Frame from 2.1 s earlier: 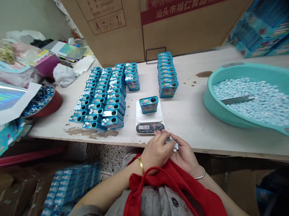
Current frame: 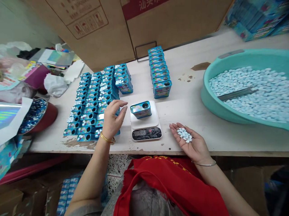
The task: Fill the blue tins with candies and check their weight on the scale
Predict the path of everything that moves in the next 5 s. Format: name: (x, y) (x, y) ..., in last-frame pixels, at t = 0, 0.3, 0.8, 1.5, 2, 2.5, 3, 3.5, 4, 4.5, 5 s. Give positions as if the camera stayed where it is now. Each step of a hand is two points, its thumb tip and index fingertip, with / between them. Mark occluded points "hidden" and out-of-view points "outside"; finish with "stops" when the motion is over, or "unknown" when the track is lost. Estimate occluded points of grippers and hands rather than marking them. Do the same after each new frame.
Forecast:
blue candy tin: (141, 110) (141, 110) (165, 94) stops
blue candy tin: (125, 86) (125, 86) (125, 86) (125, 86) (125, 85) (142, 110) (140, 109) stops
handful of pale blue candies: (184, 134) (184, 135) (183, 133) (183, 133) (181, 133) (177, 129) (176, 146) (170, 144) (158, 138) (142, 125) (145, 128)
left hand: (126, 107)/(129, 106) (128, 107)/(130, 106) (166, 98)/(165, 89) (144, 83)/(142, 75) (126, 85)/(125, 84) (146, 108)/(142, 105) (170, 146)/(173, 140) (162, 143)/(165, 138) (134, 112)/(136, 107) (133, 111)/(133, 110) (136, 120)/(139, 118)
right hand: (184, 129)/(179, 124) (184, 129)/(179, 124) (181, 126)/(177, 122) (180, 127)/(175, 122) (179, 127)/(175, 122) (176, 123)/(171, 118) (171, 135)/(165, 130) (166, 135)/(162, 131) (156, 130)/(151, 127) (140, 117)/(133, 116) (144, 119)/(140, 116)

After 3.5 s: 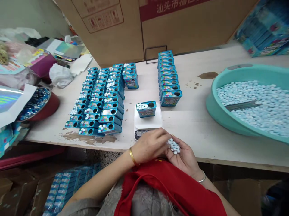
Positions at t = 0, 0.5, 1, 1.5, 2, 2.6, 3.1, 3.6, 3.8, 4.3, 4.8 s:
blue candy tin: (146, 109) (146, 109) (146, 109) (146, 109) (146, 109) (146, 109) (146, 109) (177, 103) (174, 101) (170, 103) (170, 103)
handful of pale blue candies: (174, 146) (163, 139) (147, 124) (151, 127) (183, 141) (167, 149) (170, 146) (179, 142) (186, 142) (176, 125) (160, 122)
left hand: (168, 144)/(171, 139) (142, 111)/(143, 106) (140, 109)/(140, 108) (145, 118)/(148, 116) (143, 155)/(146, 153) (147, 124)/(142, 108) (153, 111)/(152, 99) (181, 105)/(180, 96) (178, 105)/(178, 98) (130, 78)/(129, 75) (130, 79)/(132, 78)
right hand: (170, 137)/(167, 132) (161, 131)/(156, 127) (146, 116)/(140, 114) (150, 118)/(147, 115) (183, 135)/(179, 129) (164, 140)/(159, 137) (167, 137)/(162, 134) (177, 134)/(172, 131) (184, 135)/(180, 130) (174, 119)/(172, 115) (159, 116)/(158, 113)

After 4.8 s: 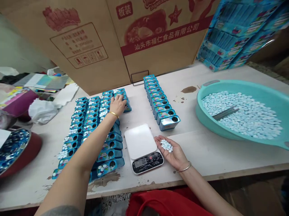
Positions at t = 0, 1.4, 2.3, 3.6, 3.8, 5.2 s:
blue candy tin: (126, 106) (137, 138) stops
handful of pale blue candies: (167, 146) (192, 199) (165, 157) (175, 143) (177, 142) (168, 160)
left hand: (126, 105)/(127, 103) (190, 205)/(187, 199) (160, 158)/(161, 156) (141, 94)/(143, 90) (143, 92)/(143, 92) (148, 143)/(150, 144)
right hand: (163, 139)/(161, 136) (179, 183)/(175, 180) (160, 147)/(156, 144) unknown

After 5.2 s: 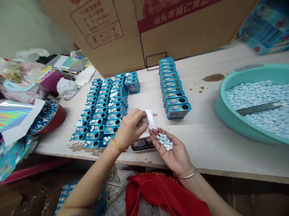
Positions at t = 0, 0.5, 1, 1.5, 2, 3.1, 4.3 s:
blue candy tin: (132, 86) (132, 86) (132, 86) (132, 86) (132, 86) (133, 82) (140, 120)
handful of pale blue candies: (165, 142) (168, 141) (181, 160) (175, 153) (170, 143) (187, 145) (181, 165)
left hand: (147, 122)/(148, 123) (143, 116)/(143, 113) (178, 159)/(176, 160) (171, 155)/(171, 156) (144, 118)/(145, 114) (138, 84)/(136, 78) (175, 163)/(176, 158)
right hand: (165, 133)/(160, 129) (167, 134)/(162, 129) (173, 148)/(168, 142) (172, 144)/(166, 138) (171, 135)/(166, 130) (187, 140)/(184, 133) (174, 151)/(171, 147)

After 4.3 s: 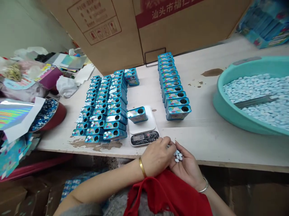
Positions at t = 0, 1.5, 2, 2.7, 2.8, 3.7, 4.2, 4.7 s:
handful of pale blue candies: (178, 156) (168, 142) (175, 156) (161, 133) (162, 134) (175, 155) (171, 150) (176, 162)
left hand: (173, 154)/(173, 150) (160, 134)/(162, 129) (169, 152)/(169, 149) (139, 111)/(140, 111) (139, 111)/(140, 110) (168, 150)/(169, 152) (140, 111)/(140, 111) (173, 161)/(175, 160)
right hand: (172, 143)/(169, 140) (166, 134)/(162, 129) (168, 145)/(165, 139) (159, 125)/(154, 120) (160, 125)/(154, 120) (169, 144)/(167, 139) (167, 140)/(162, 137) (167, 148)/(164, 147)

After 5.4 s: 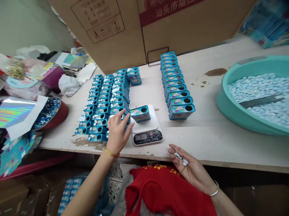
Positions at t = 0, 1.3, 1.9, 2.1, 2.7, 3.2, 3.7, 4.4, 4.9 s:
blue candy tin: (135, 78) (135, 78) (137, 75) (145, 100) (144, 113) stops
handful of pale blue candies: (182, 159) hidden (190, 147) (189, 147) (184, 159) (177, 157) (165, 132) (188, 149) (178, 149)
left hand: (133, 124)/(131, 115) (178, 105)/(175, 92) (138, 76)/(136, 76) (145, 101)/(141, 99) (182, 163)/(184, 151) (170, 153)/(169, 151) (147, 109)/(147, 109) (141, 109)/(141, 110) (144, 134)/(144, 135)

